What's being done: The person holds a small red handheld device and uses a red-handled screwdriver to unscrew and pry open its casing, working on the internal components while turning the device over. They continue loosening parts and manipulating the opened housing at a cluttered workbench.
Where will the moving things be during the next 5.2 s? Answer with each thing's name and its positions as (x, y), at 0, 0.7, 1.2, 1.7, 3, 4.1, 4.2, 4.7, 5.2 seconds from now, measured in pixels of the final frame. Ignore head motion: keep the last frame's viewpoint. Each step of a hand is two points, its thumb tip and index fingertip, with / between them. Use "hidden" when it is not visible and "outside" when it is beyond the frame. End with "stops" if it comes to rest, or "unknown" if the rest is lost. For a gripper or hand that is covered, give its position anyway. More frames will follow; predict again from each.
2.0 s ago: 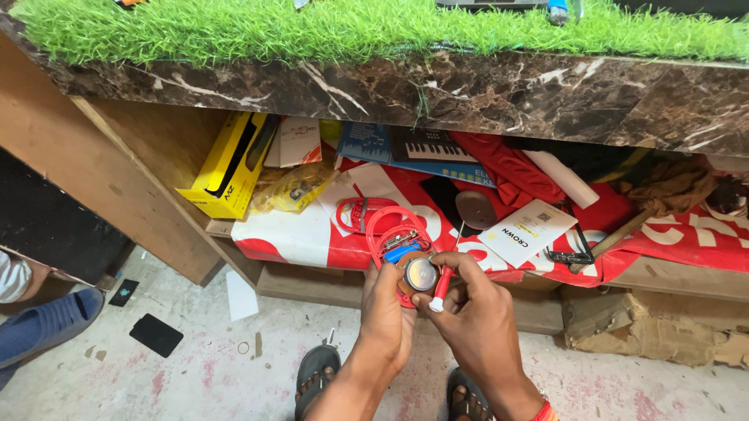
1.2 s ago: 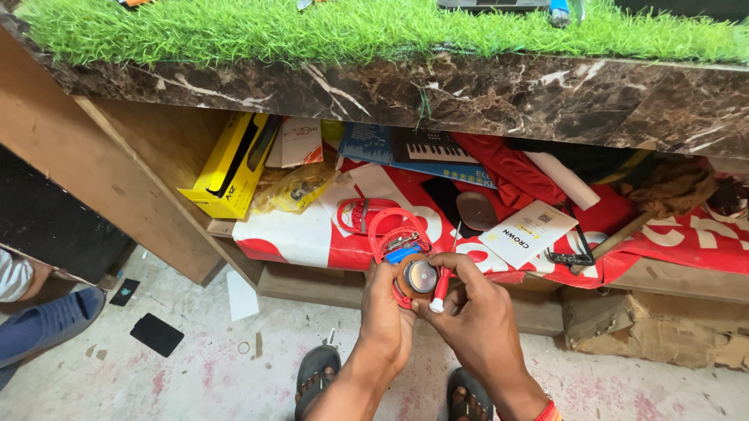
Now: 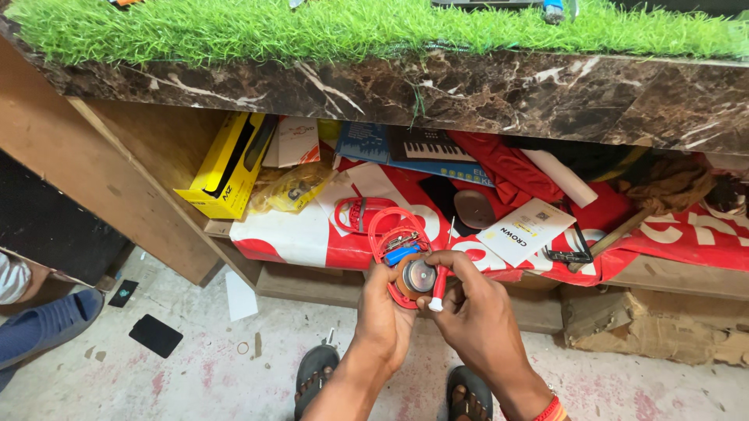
opened red portable speaker: (404, 256) (404, 256) (404, 255) (405, 255) (405, 256) (404, 257) (404, 257) (399, 254) (380, 259)
red-handled screwdriver: (442, 275) (445, 277) (448, 275) (447, 277) (448, 277) (446, 276) (446, 276) (445, 274) (507, 258)
left hand: (393, 265)/(419, 251) (393, 265)/(413, 248) (396, 258)/(416, 250) (394, 266)/(413, 250) (393, 257)/(414, 249) (393, 263)/(409, 246) (394, 260)/(415, 247) (389, 265)/(407, 247) (353, 257)/(388, 241)
right hand: (419, 302)/(431, 261) (419, 306)/(434, 263) (418, 303)/(438, 263) (420, 305)/(439, 265) (422, 305)/(440, 264) (422, 306)/(437, 263) (423, 306)/(438, 263) (417, 307)/(437, 262) (494, 251)/(479, 237)

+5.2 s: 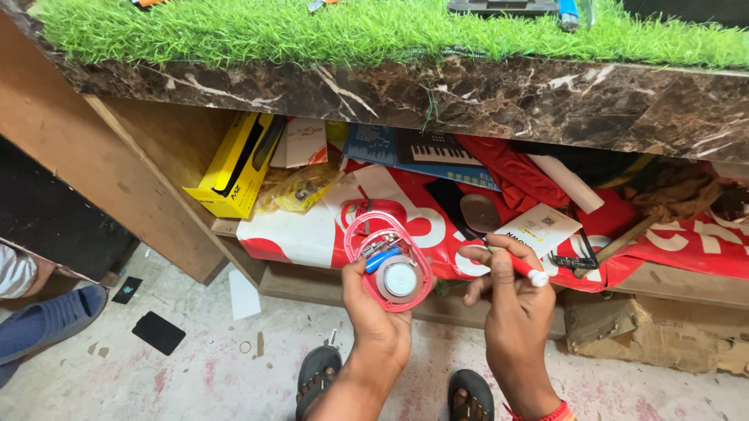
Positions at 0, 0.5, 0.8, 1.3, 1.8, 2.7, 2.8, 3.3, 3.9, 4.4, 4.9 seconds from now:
opened red portable speaker: (387, 261) (422, 264) (437, 263) (434, 257) (464, 269) (409, 255) (409, 250) (412, 245) (408, 246) stops
red-handled screwdriver: (515, 262) (493, 267) hidden hidden hidden (534, 259) (532, 262) (505, 274) (497, 276) (485, 283) (485, 284)
left hand: (360, 258)/(395, 243) (383, 259)/(418, 242) (395, 254)/(438, 244) (388, 247)/(435, 233) (423, 256)/(463, 246) (399, 271)/(409, 247) (405, 272)/(409, 241) (412, 270)/(415, 233) (403, 265)/(410, 233) stops
right hand: (502, 255)/(487, 241) (505, 254)/(481, 250) (497, 253)/(457, 244) (507, 250)/(468, 240) (525, 259)/(477, 247) (538, 252)/(507, 258) (527, 256)/(504, 260) (493, 268)/(484, 267) (488, 271)/(477, 271) (478, 273)/(468, 281) (481, 272)/(468, 281)

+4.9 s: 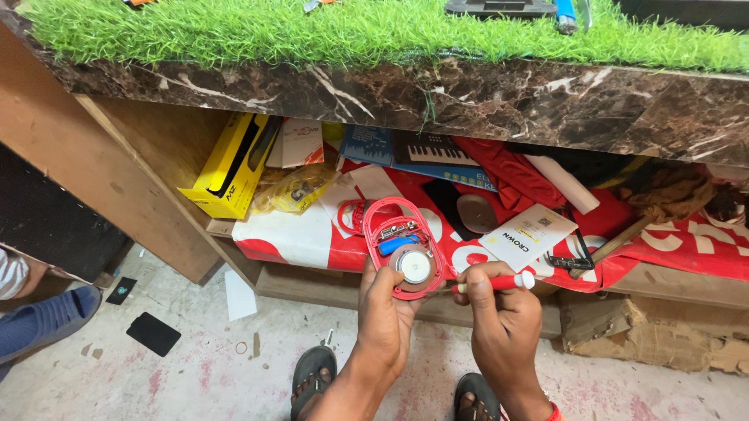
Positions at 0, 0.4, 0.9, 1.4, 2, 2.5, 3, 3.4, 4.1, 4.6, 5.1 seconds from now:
opened red portable speaker: (401, 248) (405, 248) (410, 250) (406, 249) (407, 249) (407, 249) (407, 249) (407, 249) (415, 249) (424, 251) (422, 251)
red-handled screwdriver: (481, 285) (476, 284) (475, 283) (474, 284) (473, 284) (472, 284) (472, 283) (473, 284) (496, 267) (488, 268) (482, 271)
left hand: (398, 264)/(405, 232) (415, 265)/(410, 235) (418, 271)/(413, 237) (414, 268)/(411, 235) (415, 269)/(411, 236) (415, 269)/(411, 237) (415, 269)/(412, 238) (398, 264)/(409, 243) (404, 265)/(415, 242) (410, 265)/(425, 242) (408, 266)/(424, 242)
right hand: (478, 273)/(464, 283) (471, 271)/(460, 281) (469, 270)/(458, 280) (470, 271)/(457, 281) (468, 272)/(457, 282) (468, 272)/(456, 281) (468, 272)/(456, 282) (466, 273)/(454, 284) (465, 267)/(477, 247) (460, 273)/(468, 251) (454, 272)/(459, 252)

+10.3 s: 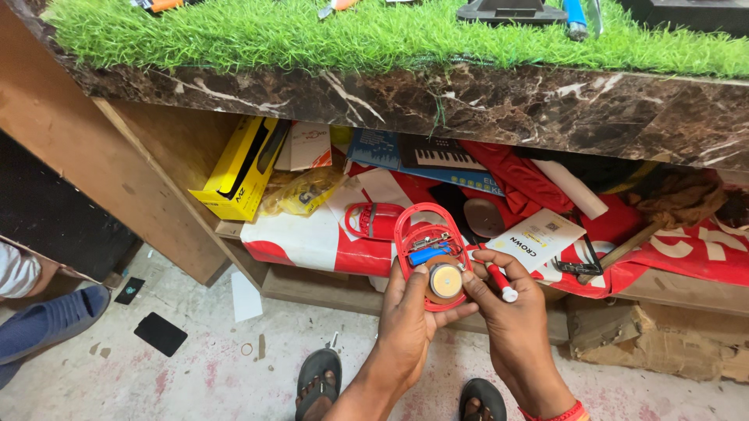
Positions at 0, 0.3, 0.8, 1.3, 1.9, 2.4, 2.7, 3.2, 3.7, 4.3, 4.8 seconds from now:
left hand: (420, 265)/(436, 248) (419, 265)/(435, 247) (410, 263)/(439, 253) (412, 272)/(432, 253) (415, 273)/(430, 252) (415, 269)/(431, 248) (417, 267)/(430, 249) (420, 268)/(431, 249) (422, 277)/(430, 248) (433, 275)/(437, 248) (431, 280)/(432, 248)

